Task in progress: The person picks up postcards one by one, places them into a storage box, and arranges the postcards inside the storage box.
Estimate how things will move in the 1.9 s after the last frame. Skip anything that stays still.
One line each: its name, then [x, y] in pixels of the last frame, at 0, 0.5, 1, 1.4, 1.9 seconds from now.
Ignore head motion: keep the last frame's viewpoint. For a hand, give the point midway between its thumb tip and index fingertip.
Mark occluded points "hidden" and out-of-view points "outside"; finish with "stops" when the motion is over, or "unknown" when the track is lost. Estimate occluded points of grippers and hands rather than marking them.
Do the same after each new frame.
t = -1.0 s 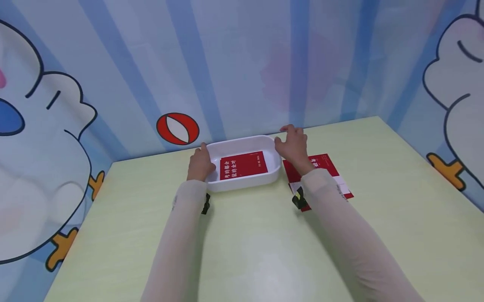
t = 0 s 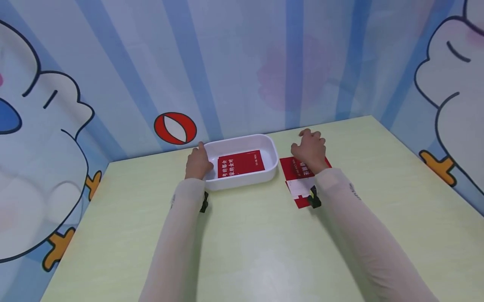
right hand: [294, 141] [302, 146] [305, 155] stops

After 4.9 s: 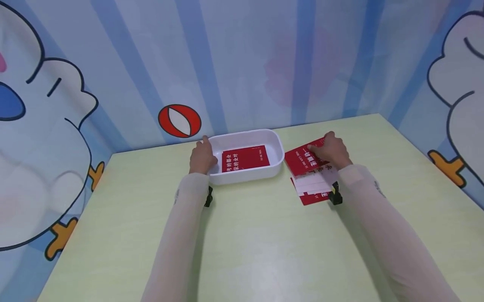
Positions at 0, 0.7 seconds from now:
red postcard with white lettering: [310, 157] [306, 147]

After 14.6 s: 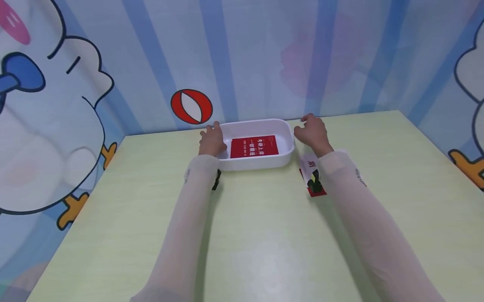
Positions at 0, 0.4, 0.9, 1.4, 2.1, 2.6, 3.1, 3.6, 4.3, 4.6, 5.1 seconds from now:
white postcard with red lettering: [312, 164] [312, 164] [312, 164] [312, 164] [312, 164] [326, 165] [325, 165] [325, 165] [328, 164] [328, 161] [326, 158]
right hand: [296, 127] [306, 132] [314, 137] [323, 140] [324, 145] [323, 149] [322, 149] [323, 150] [323, 149] [321, 147] [319, 145]

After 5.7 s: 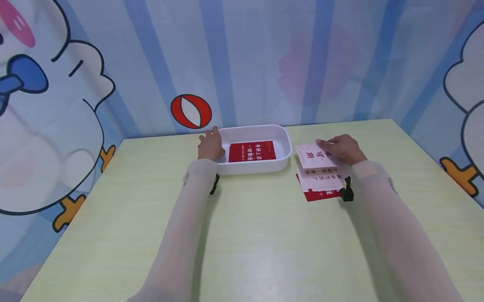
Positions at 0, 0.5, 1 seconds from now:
white postcard with red lettering: [322, 154] [319, 147] [304, 142]
right hand: [317, 145] [320, 137] [308, 133]

